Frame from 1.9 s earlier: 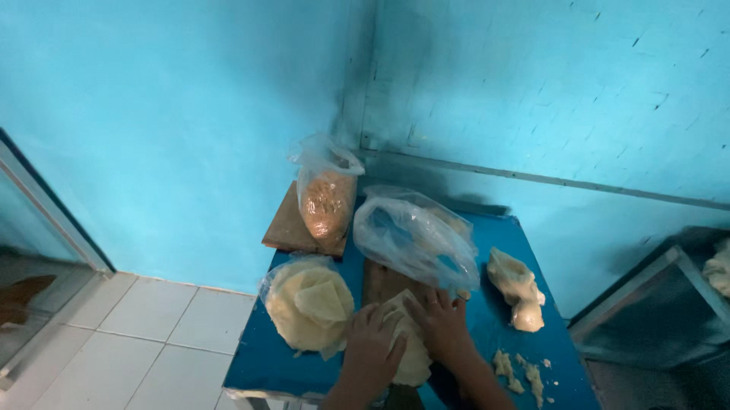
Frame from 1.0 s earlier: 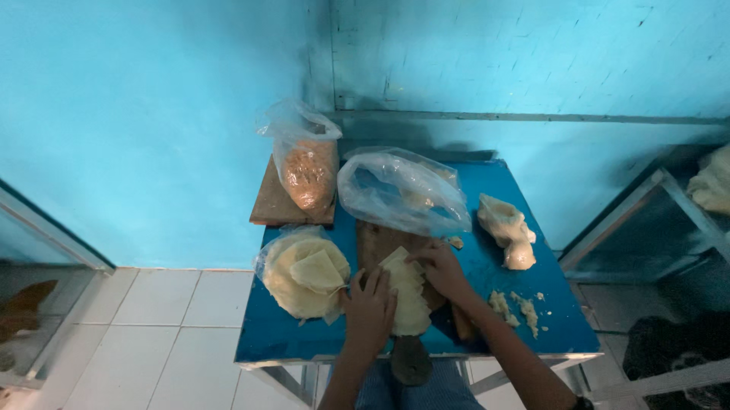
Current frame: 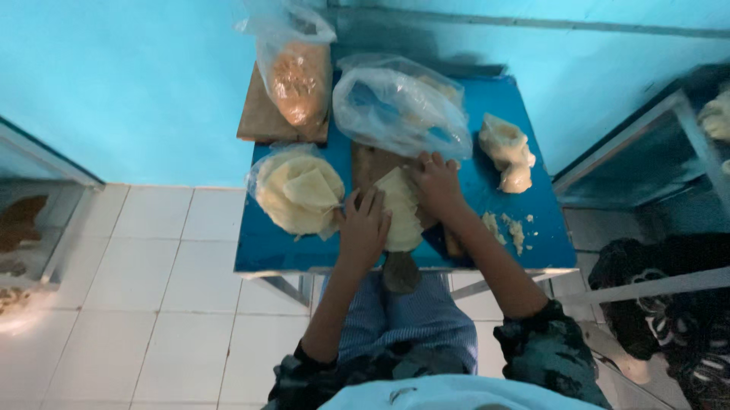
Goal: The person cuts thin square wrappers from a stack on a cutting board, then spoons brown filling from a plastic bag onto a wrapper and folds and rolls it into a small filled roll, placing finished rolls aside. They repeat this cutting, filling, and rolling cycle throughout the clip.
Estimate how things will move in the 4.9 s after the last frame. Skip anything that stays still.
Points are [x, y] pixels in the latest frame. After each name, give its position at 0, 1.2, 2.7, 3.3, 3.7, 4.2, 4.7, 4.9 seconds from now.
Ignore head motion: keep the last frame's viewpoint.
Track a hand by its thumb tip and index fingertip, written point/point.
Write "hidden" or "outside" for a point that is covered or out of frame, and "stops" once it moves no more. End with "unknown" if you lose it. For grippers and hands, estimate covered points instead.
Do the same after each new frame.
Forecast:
left hand: [387, 212]/[380, 193] [368, 198]/[360, 179] [365, 211]/[358, 192] [373, 209]/[365, 190] [371, 207]/[363, 189] [369, 206]/[361, 189] [364, 203]/[355, 184] [362, 201]/[355, 185]
right hand: [414, 184]/[403, 167] [388, 173]/[380, 160] [378, 183]/[363, 168] [387, 170]/[384, 158] [394, 178]/[380, 168] [394, 197]/[377, 177] [391, 180]/[378, 167] [386, 185]/[373, 174]

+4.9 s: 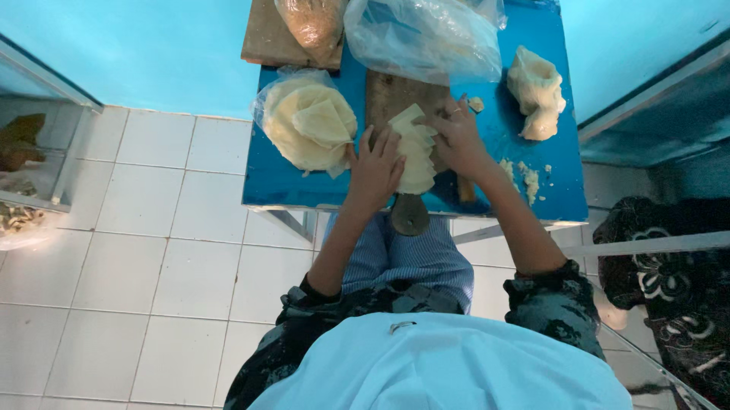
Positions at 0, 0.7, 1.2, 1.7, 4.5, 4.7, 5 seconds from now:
plastic bag of brown filling: [311, 23] [311, 23] [311, 23] [311, 23] hidden hidden [547, 39]
right hand: [438, 137]/[422, 121] [432, 149]/[415, 129] [432, 158]/[414, 140] [434, 158]/[421, 142] [544, 22]/outside [619, 17]/outside [590, 15]/outside

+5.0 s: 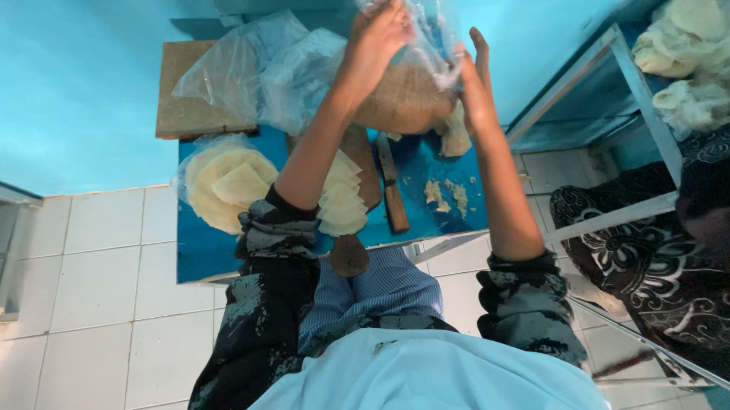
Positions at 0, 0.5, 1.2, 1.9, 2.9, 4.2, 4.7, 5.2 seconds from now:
plastic bag of brown filling: [405, 80] [373, 96] [387, 115] [384, 114] [383, 93] [370, 87] [367, 87] [356, 102]
left hand: outside/[406, 2] [355, 65]/[358, 80] [347, 91]/[349, 93] [371, 75]/[371, 91] [363, 130]/[343, 80] [358, 137]/[365, 130] [349, 176]/[349, 142] [257, 260]/[244, 256]
right hand: [458, 43]/[472, 21] [399, 91]/[432, 31] [435, 99]/[453, 65] [417, 80]/[439, 46] [384, 131]/[390, 78] [380, 85]/[384, 20] [386, 94]/[387, 86] [444, 117]/[461, 91]

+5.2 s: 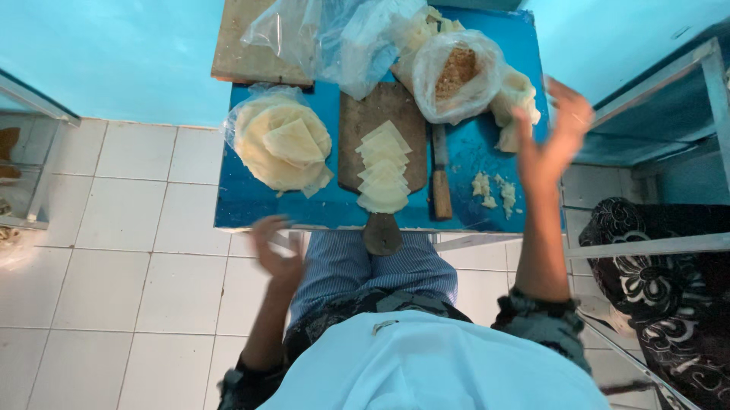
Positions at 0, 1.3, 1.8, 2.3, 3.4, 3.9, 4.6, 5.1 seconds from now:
plastic bag of brown filling: [454, 76] [454, 76] [454, 76] [454, 76] [415, 68] [405, 73] stops
left hand: [296, 228]/[285, 222] [304, 295]/[303, 300] [279, 314]/[275, 313] [260, 282]/[277, 264] [405, 98]/[419, 51] [376, 118]/[406, 51] [400, 99]/[407, 19] [387, 98]/[394, 30]
right hand: [521, 116]/[549, 91] [399, 259]/[407, 268] [405, 286]/[412, 284] [439, 279]/[434, 244] [403, 79]/outside [399, 124]/outside [380, 108]/outside [433, 110]/[426, 41]

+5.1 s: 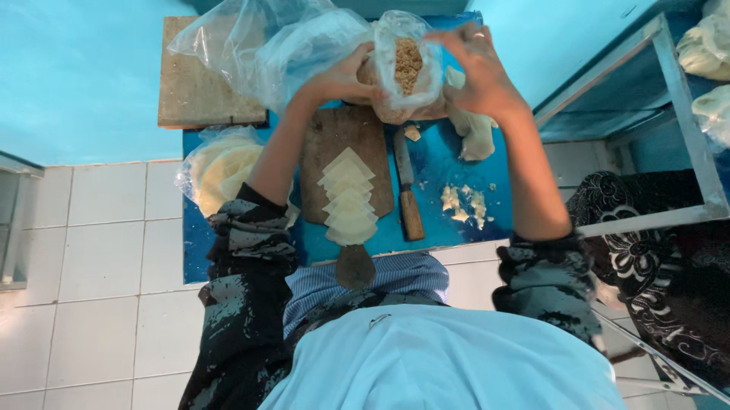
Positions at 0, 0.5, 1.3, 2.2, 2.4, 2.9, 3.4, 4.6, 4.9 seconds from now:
plastic bag of brown filling: [404, 72] [407, 72] [411, 74] [414, 71] [416, 70] [417, 71] [422, 74] [415, 76] [413, 76]
left hand: [393, 97]/[388, 35] [406, 54]/[396, 27] [407, 61]/[396, 31] [407, 68]/[398, 42] [408, 69]/[399, 46] [407, 78]/[397, 56] [412, 109]/[404, 77] [398, 79]/[385, 63] [395, 79]/[384, 63]
right hand: [435, 101]/[423, 42] [456, 122]/[446, 114] [439, 143]/[441, 135] [437, 132]/[439, 126] [431, 138]/[439, 122] [415, 129]/[431, 116] [413, 87]/[423, 92] [415, 64]/[412, 51] [418, 58]/[423, 50]

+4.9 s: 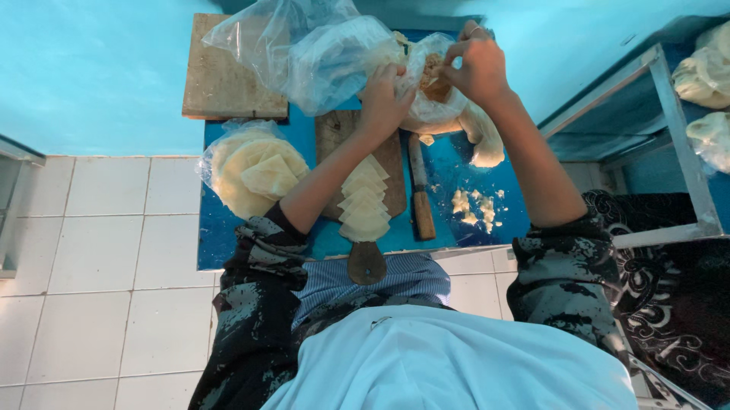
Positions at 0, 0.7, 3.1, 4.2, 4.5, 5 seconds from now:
plastic bag of brown filling: [432, 85] [432, 87] [419, 77] stops
empty clear plastic bag: [308, 57] [308, 57] [321, 50] [318, 19] [316, 52] [316, 63]
right hand: [438, 68]/[444, 61] [454, 55]/[455, 51] [355, 104]/[322, 68] [440, 72]/[445, 55] [444, 73]/[445, 69] [455, 63]/[457, 64]

